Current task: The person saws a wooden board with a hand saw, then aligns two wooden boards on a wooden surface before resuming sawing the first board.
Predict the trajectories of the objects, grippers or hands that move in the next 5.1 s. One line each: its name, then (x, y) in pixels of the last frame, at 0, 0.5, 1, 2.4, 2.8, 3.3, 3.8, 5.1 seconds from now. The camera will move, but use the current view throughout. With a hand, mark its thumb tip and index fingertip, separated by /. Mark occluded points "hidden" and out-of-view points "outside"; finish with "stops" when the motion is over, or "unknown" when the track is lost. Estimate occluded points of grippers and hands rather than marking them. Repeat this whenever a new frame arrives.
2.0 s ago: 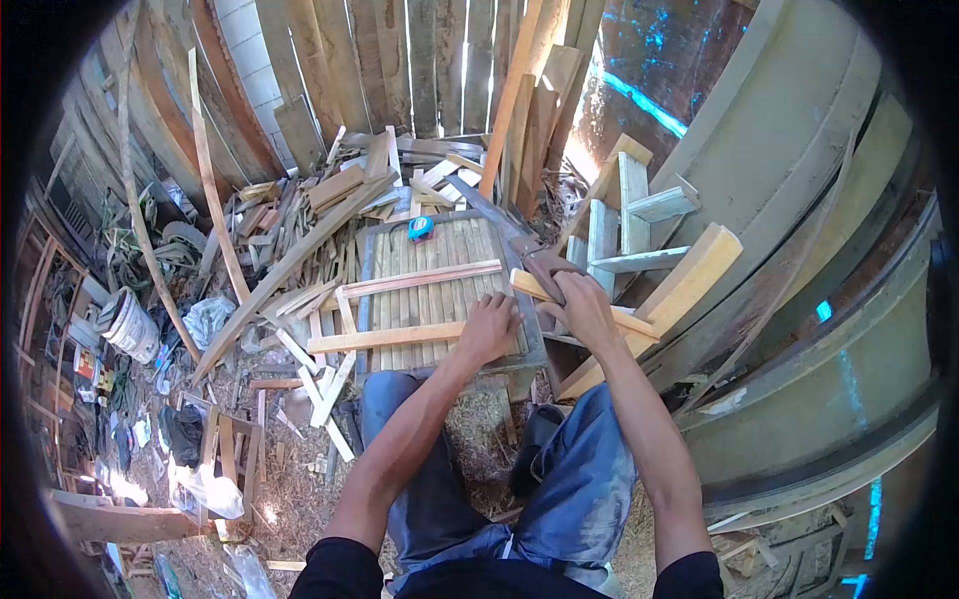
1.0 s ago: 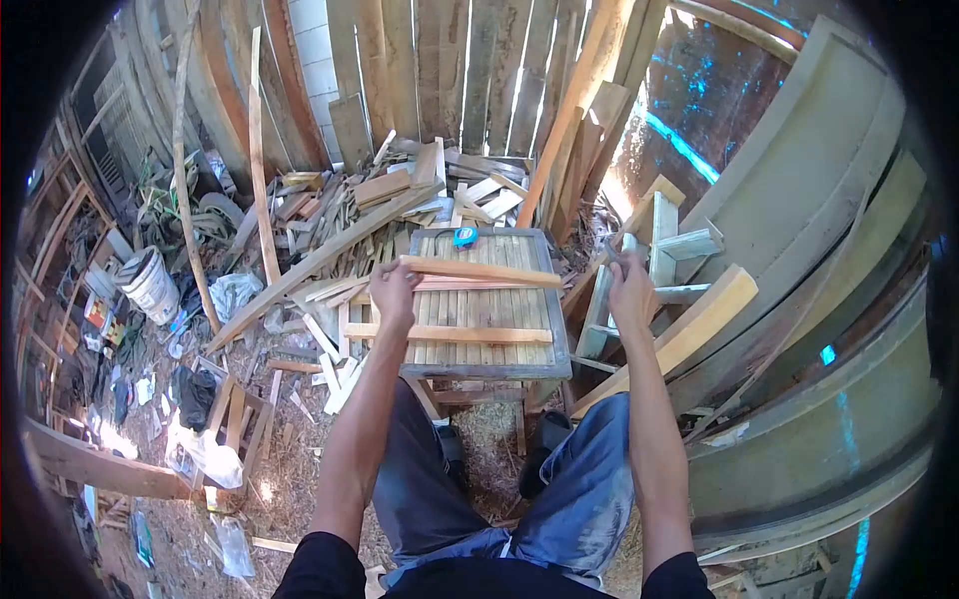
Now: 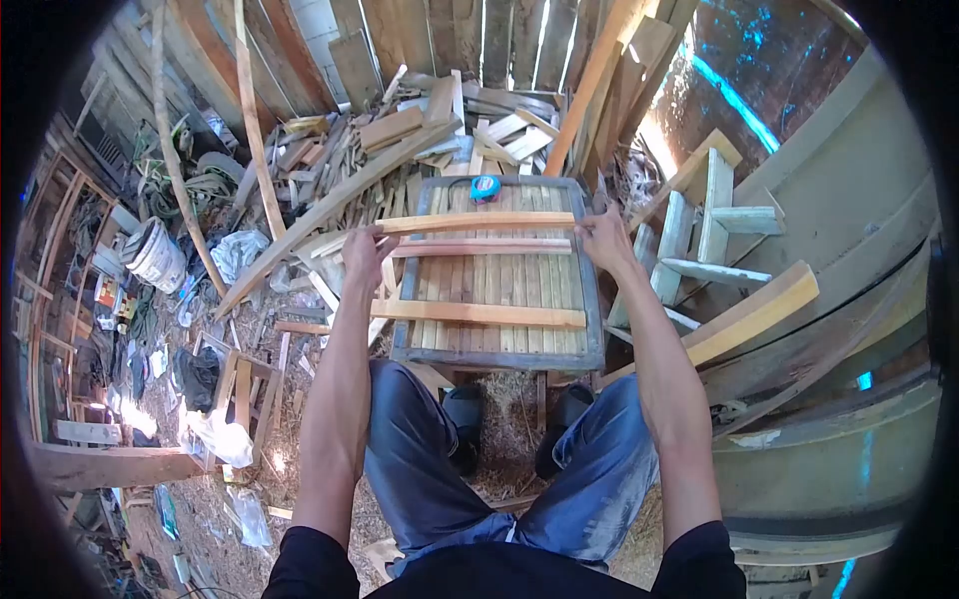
short orange wooden board: (477, 220) (482, 243) (483, 239) (482, 242) (506, 235) (501, 253) stops
long pale wooden board: (474, 313) (474, 313) (474, 313) (474, 313) (474, 313) (474, 313) (474, 313) (426, 186)
left hand: (378, 225)/(380, 226) (388, 242)/(384, 246) (390, 244)/(380, 241) (386, 237)/(384, 239) (407, 233)/(403, 233) (402, 251)/(399, 249) (404, 270)/(392, 264) (470, 206)/(437, 202)
right hand: (576, 230)/(580, 222) (574, 247)/(579, 242) (576, 236)/(582, 239) (572, 245)/(584, 250) (598, 238)/(606, 245) (593, 255)/(600, 260) (593, 272)/(600, 268) (589, 231)/(602, 234)

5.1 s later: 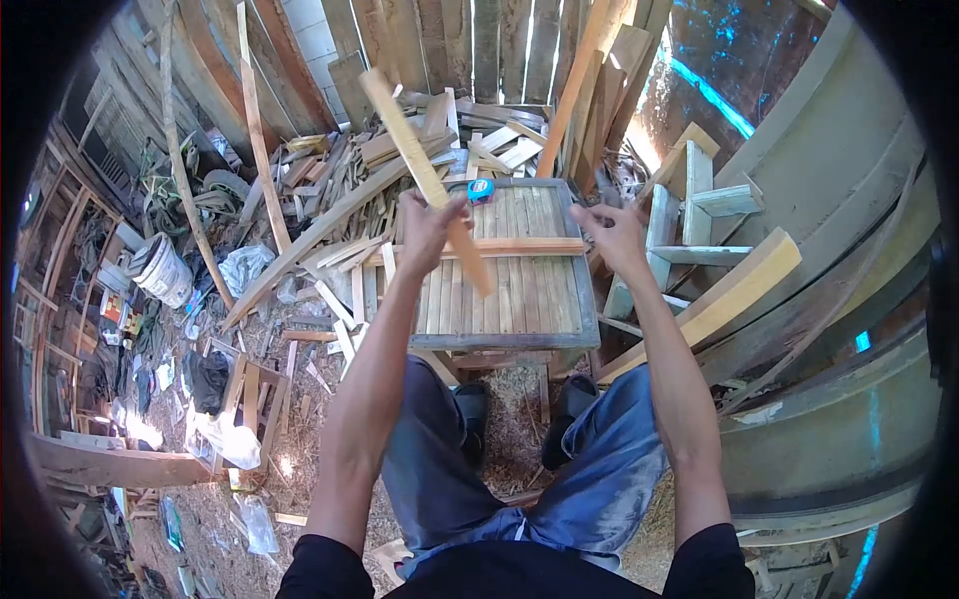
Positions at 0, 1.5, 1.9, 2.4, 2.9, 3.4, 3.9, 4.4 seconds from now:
hand saw: hidden hidden hidden (634, 185) (616, 190) (610, 188) (606, 192) (603, 196)
long pale wooden board: (427, 180) (509, 230) (512, 233) (510, 235) (501, 236) stops
left hand: (466, 196)/(437, 195) (395, 233)/(396, 236) (401, 240)/(402, 240) stops
right hand: (573, 212)/(587, 218) (617, 225)/(622, 228) (616, 227)/(622, 229) (630, 218)/(619, 207) (584, 245)/(583, 220) (589, 245)/(580, 223) stops

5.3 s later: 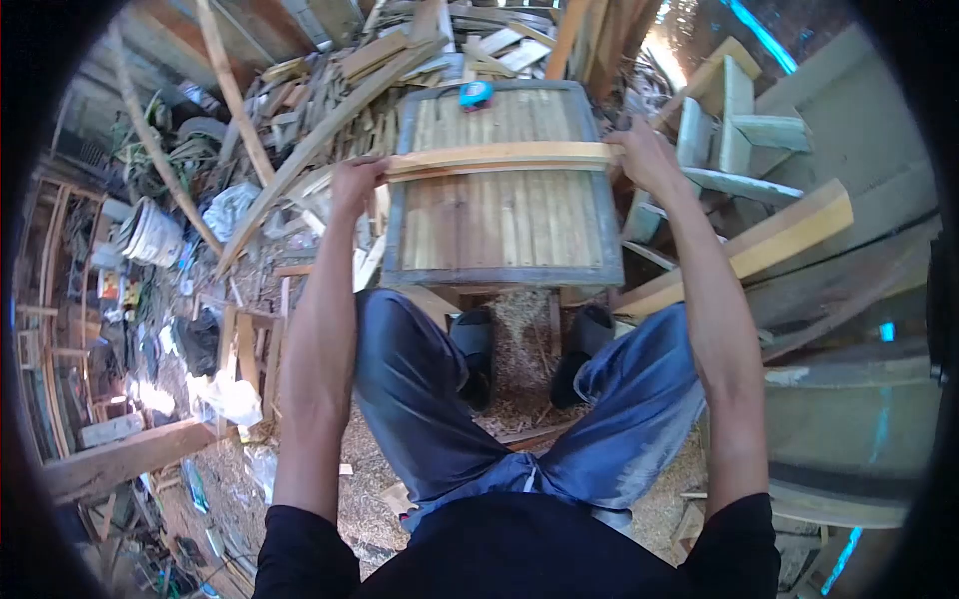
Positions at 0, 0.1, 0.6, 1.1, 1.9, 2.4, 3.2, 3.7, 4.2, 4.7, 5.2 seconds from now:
left hand: (386, 161)/(384, 161) (386, 159)/(385, 160) (387, 159)/(386, 160) (388, 160)/(386, 162) (385, 160)/(386, 163) (384, 160)/(383, 164) (388, 158)/(384, 163) (379, 141)/(373, 146) (386, 158)/(384, 167) (384, 151)/(385, 158) (385, 161)/(380, 167)
right hand: (623, 161)/(612, 140) (620, 159)/(610, 139) (619, 162)/(606, 143) (619, 164)/(606, 141) (614, 159)/(605, 139) (618, 162)/(608, 146) (603, 164)/(604, 150) (602, 166)/(605, 150) (605, 157)/(606, 149) (608, 168)/(603, 145) (609, 159)/(603, 142)

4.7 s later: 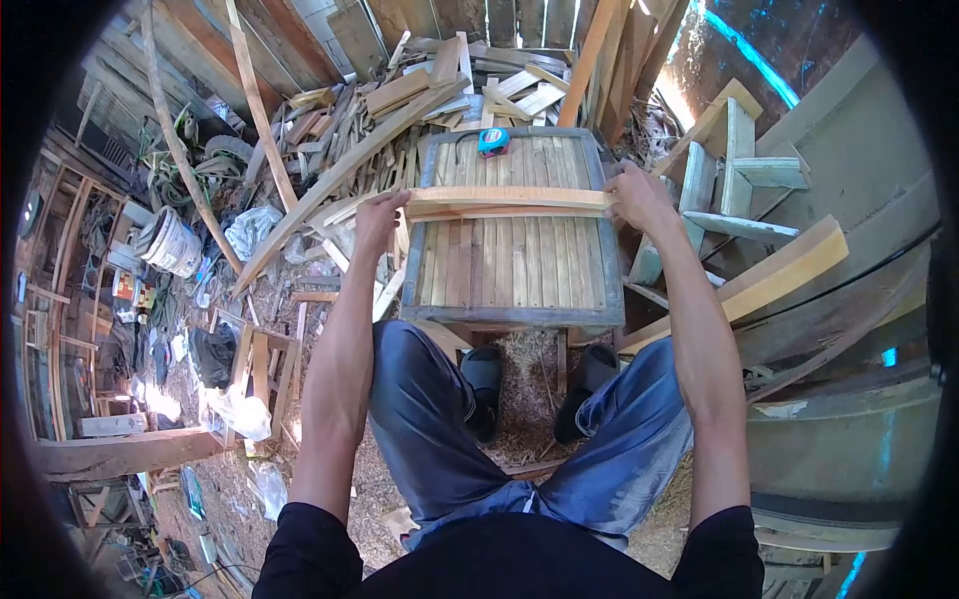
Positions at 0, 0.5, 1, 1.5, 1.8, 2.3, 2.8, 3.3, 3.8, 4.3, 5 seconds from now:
left hand: (407, 193)/(407, 199) (408, 202)/(402, 207) (408, 201)/(407, 208) (409, 202)/(407, 209) (410, 200)/(408, 210) (409, 201)/(406, 209) (409, 200)/(408, 208) (408, 199)/(408, 203) (439, 182)/(435, 161) (491, 204)/(489, 198) (478, 229)/(488, 204)
right hand: (613, 215)/(609, 193) (614, 207)/(609, 190) (614, 214)/(607, 194) (613, 210)/(610, 194) (614, 208)/(610, 192) (611, 202)/(610, 191) (610, 214)/(604, 193) (611, 216)/(605, 194) (612, 198)/(613, 194) (612, 195)/(613, 192) (613, 234)/(609, 204)

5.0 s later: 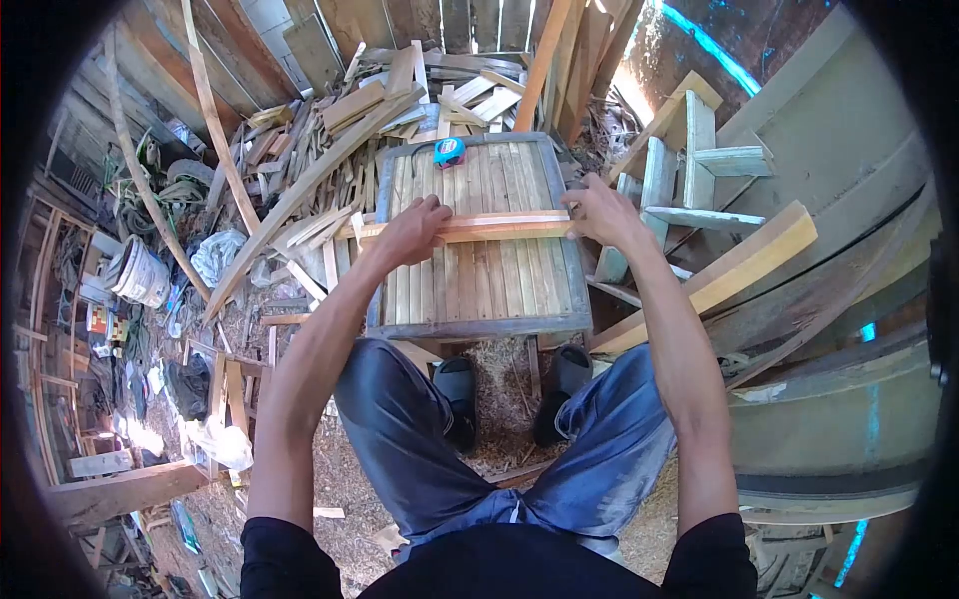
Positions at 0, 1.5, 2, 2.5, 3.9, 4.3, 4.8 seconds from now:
short orange wooden board: (469, 229) (457, 248) (460, 239) stops
long pale wooden board: (465, 220) (452, 238) (458, 232) stops
short pinkish wooden board: (470, 237) (458, 257) (461, 250) stops
left hand: (437, 243)/(446, 216) (438, 251)/(435, 241) (369, 236)/(362, 253) stops
right hand: (573, 238)/(568, 207) (557, 240)/(566, 230) (551, 237)/(576, 225) (569, 231)/(579, 228) stops

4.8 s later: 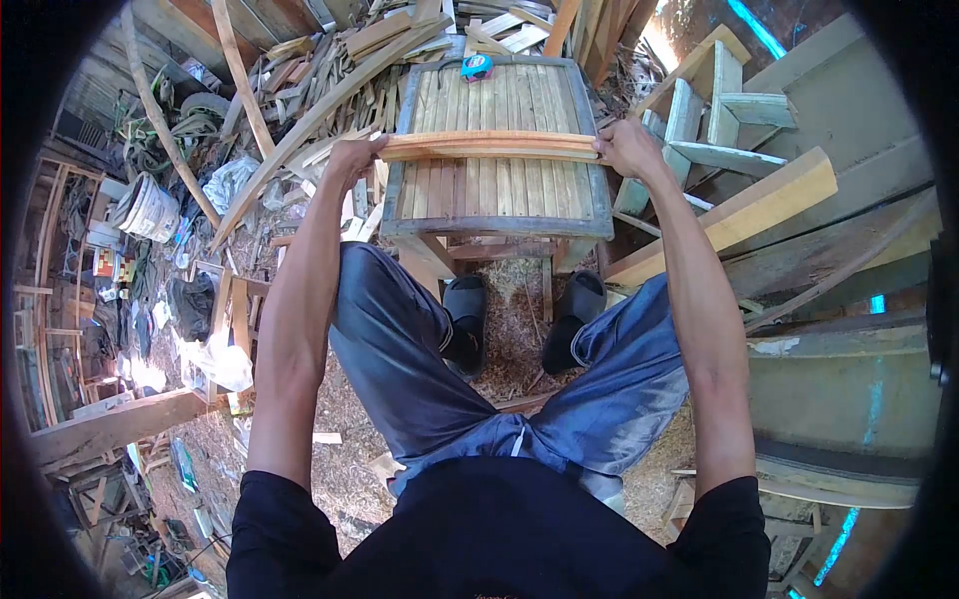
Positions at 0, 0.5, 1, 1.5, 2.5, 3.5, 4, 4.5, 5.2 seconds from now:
hand saw: hidden hidden hidden hidden hidden hidden (631, 121) (653, 130) (650, 130)
left hand: (390, 135)/(379, 154) (386, 137)/(374, 156) (388, 136)/(375, 154) (388, 133)/(374, 153) (388, 138)/(380, 149) (389, 139)/(379, 149) (537, 98)/(527, 88) (578, 162)/(573, 138) (589, 147)/(574, 139)

